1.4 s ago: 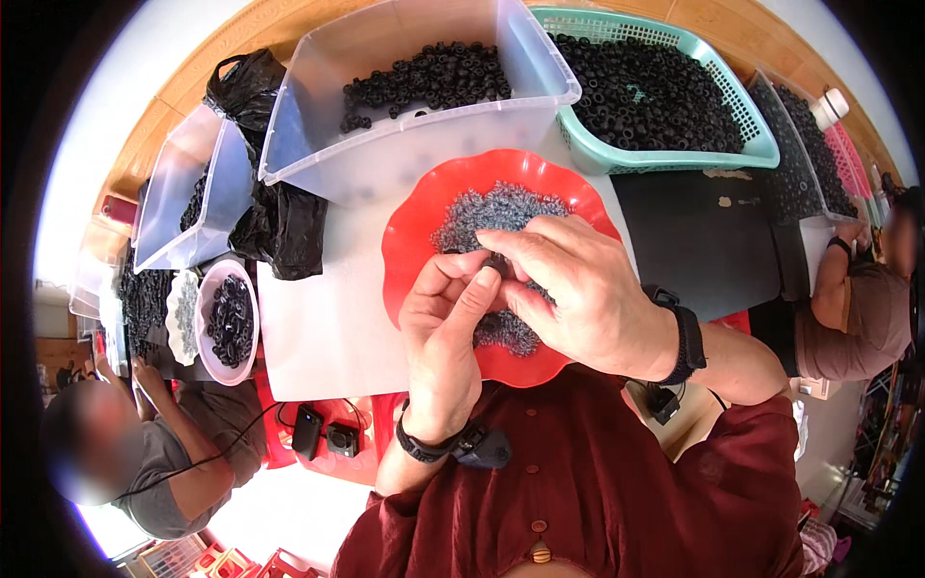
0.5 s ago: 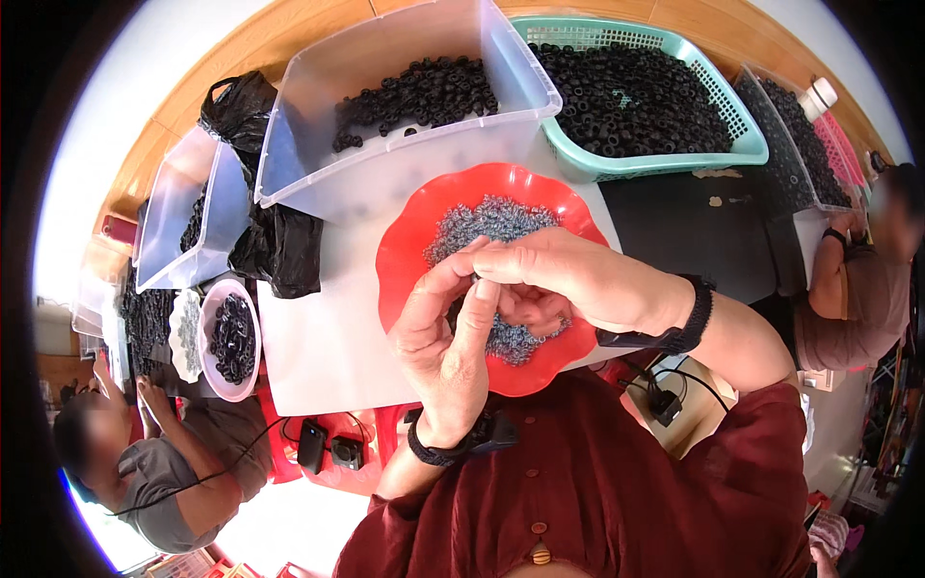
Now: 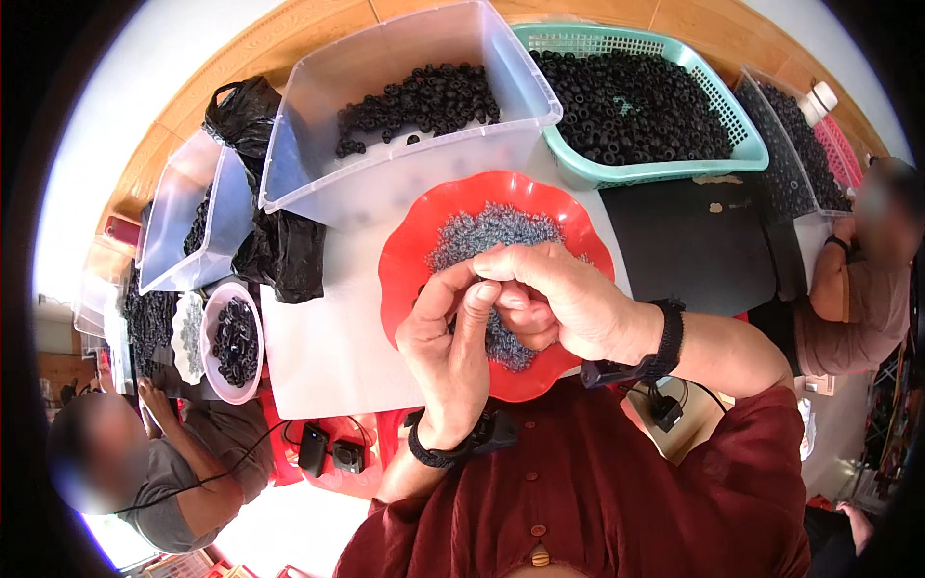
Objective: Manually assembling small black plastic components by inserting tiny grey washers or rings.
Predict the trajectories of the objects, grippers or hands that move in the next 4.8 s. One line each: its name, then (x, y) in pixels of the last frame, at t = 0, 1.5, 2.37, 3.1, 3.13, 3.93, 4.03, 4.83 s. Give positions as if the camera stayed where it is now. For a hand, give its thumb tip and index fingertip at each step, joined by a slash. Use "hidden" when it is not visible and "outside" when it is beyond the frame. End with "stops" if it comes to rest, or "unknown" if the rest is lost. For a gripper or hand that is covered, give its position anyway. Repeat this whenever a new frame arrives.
small black plastic ring: hidden (488, 284) (484, 274) (449, 82) (431, 65) hidden hidden hidden
left hand: (486, 281)/(483, 258) (485, 291)/(487, 269) (472, 283)/(475, 259) (423, 307)/(397, 271) (417, 306)/(392, 272) (419, 309)/(396, 275) (442, 309)/(422, 271) (404, 292)/(405, 261)
right hand: (488, 256)/(520, 303) (494, 260)/(526, 306) (489, 245)/(518, 302) (475, 131)/(473, 190) (472, 88)/(455, 147) (481, 293)/(482, 275) (468, 288)/(479, 272) (474, 276)/(481, 269)

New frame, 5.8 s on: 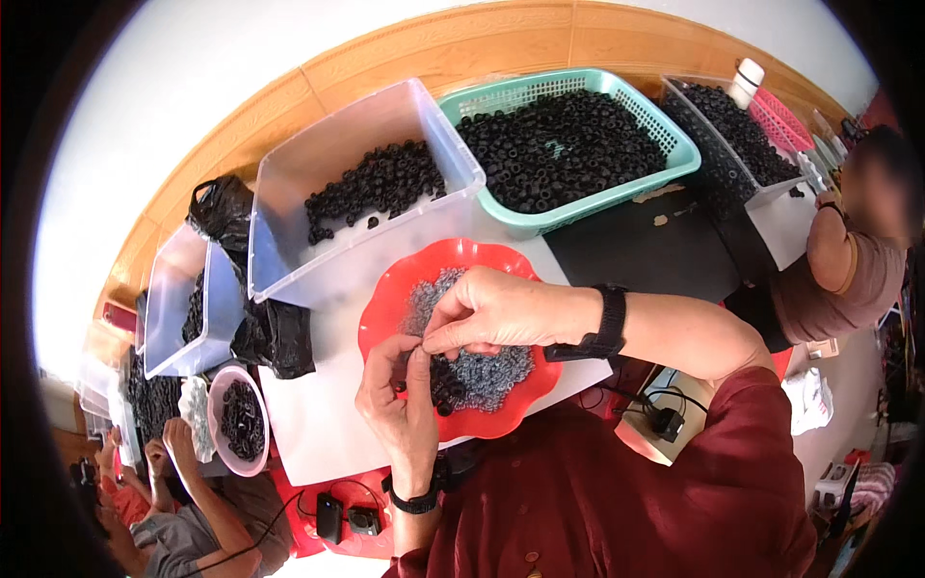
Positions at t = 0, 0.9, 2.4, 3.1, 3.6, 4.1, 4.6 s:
small black plastic ring: (404, 349) (428, 346) (436, 347) (417, 340) (393, 349) (400, 349) (437, 346)
tiny grey washer: hidden (437, 318) (427, 343) (416, 336) (391, 346) (398, 346) hidden
left hand: (419, 348)/(416, 344) (419, 343)/(433, 319) (439, 354)/(394, 307) (410, 348)/(411, 328) (387, 358)/(387, 336) (394, 358)/(394, 335) (435, 352)/(428, 332)
right hand: (427, 345)/(435, 353) (453, 320)/(449, 309) (452, 337)/(443, 332) (462, 317)/(444, 299) (486, 336)/(480, 330) (479, 326)/(487, 320) (452, 333)/(422, 300)

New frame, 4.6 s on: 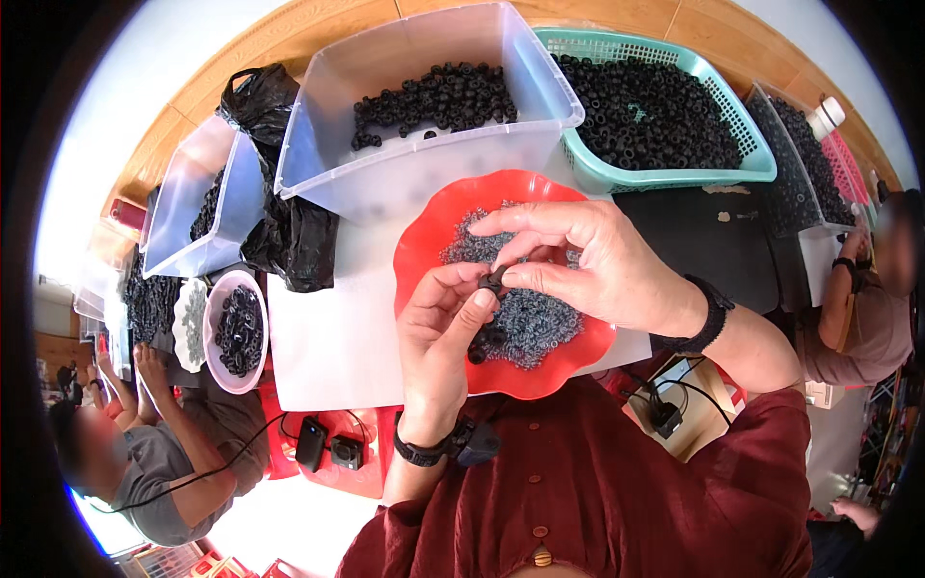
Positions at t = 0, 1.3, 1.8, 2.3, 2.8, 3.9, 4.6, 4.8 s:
small black plastic ring: (491, 286) (487, 290) (490, 286) (501, 286) (501, 283) hidden (534, 291) (528, 292)
left hand: (484, 292)/(480, 268) (486, 301)/(476, 276) (480, 296)/(473, 277) (497, 300)/(489, 280) (504, 296)/(489, 276) (511, 291)/(515, 271) (533, 305)/(530, 281) (531, 304)/(528, 280)
right hand: (515, 275)/(489, 229) (514, 291)/(505, 273) (516, 305)/(498, 262) (531, 296)/(528, 286) (523, 279)/(534, 276) (551, 298)/(527, 261) (538, 263)/(573, 321) (529, 262)/(568, 319)

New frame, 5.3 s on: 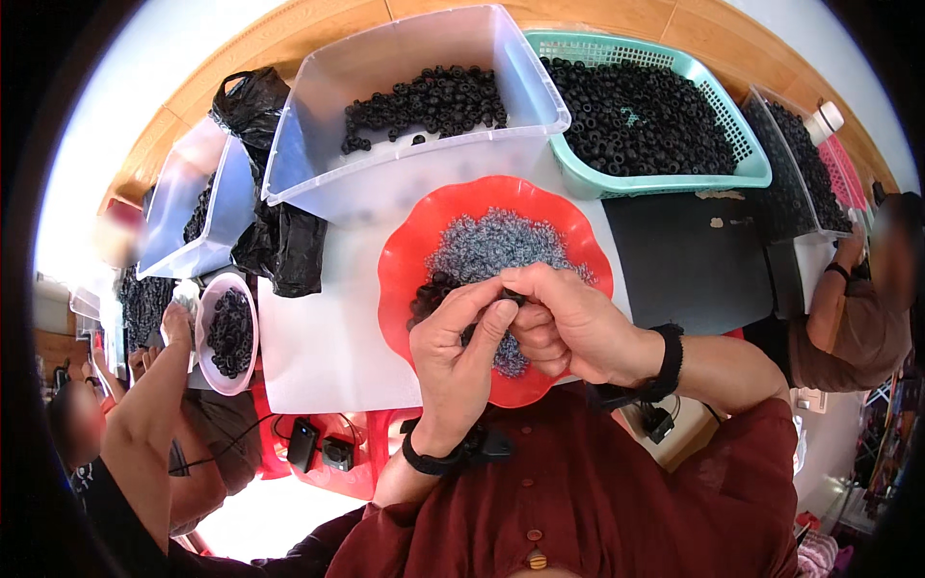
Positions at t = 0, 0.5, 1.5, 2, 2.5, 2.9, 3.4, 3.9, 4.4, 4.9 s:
small black plastic ring: (510, 298) (494, 221) hidden hidden hidden hidden hidden hidden hidden hidden
small black plastic ring: hidden hidden hidden (454, 294) (440, 291) (469, 289) (475, 296) (435, 290) (398, 294) (409, 294)
left hand: (505, 307)/(504, 281) (439, 302)/(432, 271) (457, 310)/(449, 275) (464, 307)/(457, 274) (441, 296)/(446, 269) (457, 292)/(476, 267) (462, 297)/(474, 280) (416, 296)/(428, 274) (376, 300)/(398, 277) (395, 302)/(410, 275)
right hand: (509, 270)/(557, 319) (493, 183)/(528, 249) (459, 295)/(478, 290) (508, 285)/(510, 274) (515, 284)/(510, 280) (512, 266)/(494, 247) (492, 276)/(477, 249) (483, 270)/(462, 247) (484, 297)/(487, 292) (484, 292)/(487, 283)

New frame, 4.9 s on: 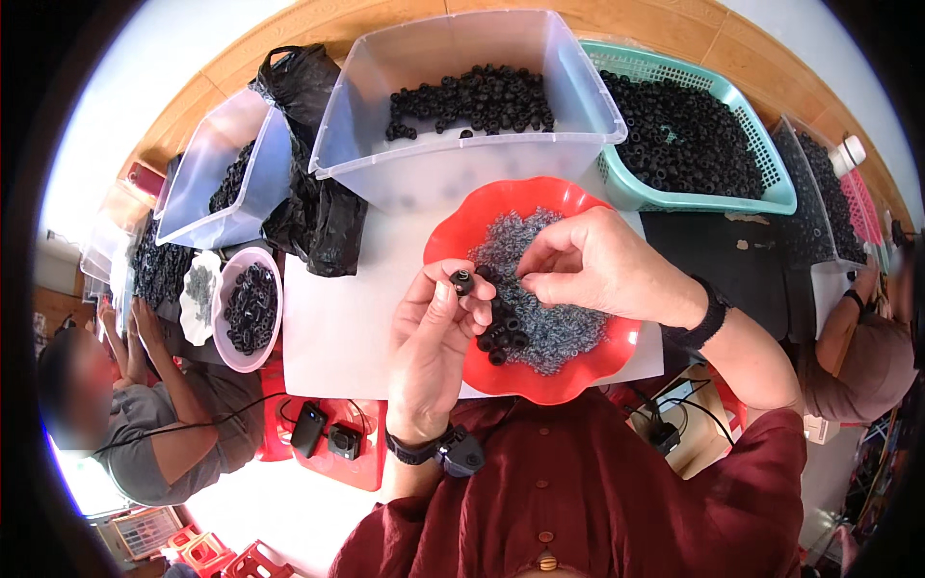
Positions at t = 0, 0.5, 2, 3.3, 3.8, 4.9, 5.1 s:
small black plastic ring: (461, 282) (544, 282) (523, 284) (536, 294) (502, 280) (528, 304) (529, 306)
left hand: (447, 288)/(463, 264) (534, 295)/(551, 261) (520, 293)/(524, 266) (532, 300)/(527, 276) (510, 289)/(503, 261) (521, 308)/(522, 291) (518, 309)/(524, 296)
right hand: (533, 288)/(533, 280) (560, 245)/(533, 275) (558, 277)/(562, 302) (562, 279)/(568, 280) (604, 234)/(598, 266) (556, 309)/(561, 305) (547, 305)/(559, 301)

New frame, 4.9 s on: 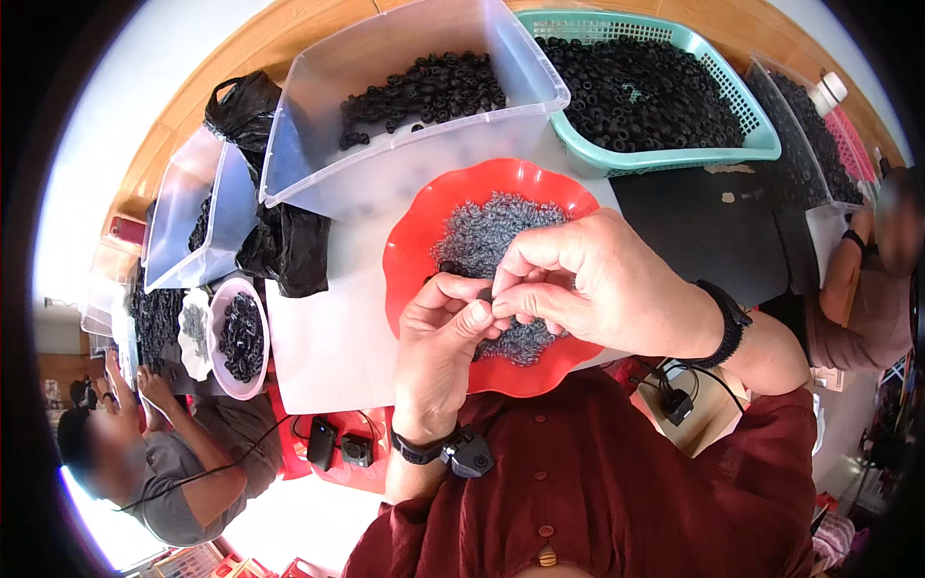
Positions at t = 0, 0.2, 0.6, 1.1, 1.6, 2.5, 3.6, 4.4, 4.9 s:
small black plastic ring: (487, 299) (488, 301) (434, 286) (443, 291) (496, 292) (492, 283) (493, 280) (494, 276) (504, 270)
left hand: (479, 304)/(479, 286) (476, 306)/(482, 290) (415, 294)/(433, 261) (419, 297)/(438, 270) (473, 287)/(497, 271) (481, 288)/(487, 266) (487, 291)/(484, 268) (483, 285)/(481, 265) (487, 274)/(493, 255)
right hand: (511, 302)/(516, 297) (502, 299)/(516, 292) (520, 264)/(518, 255) (512, 266)/(512, 256) (503, 288)/(493, 281) (524, 270)/(513, 259) (519, 281)/(512, 263) (513, 299)/(503, 258) (524, 283)/(502, 243)

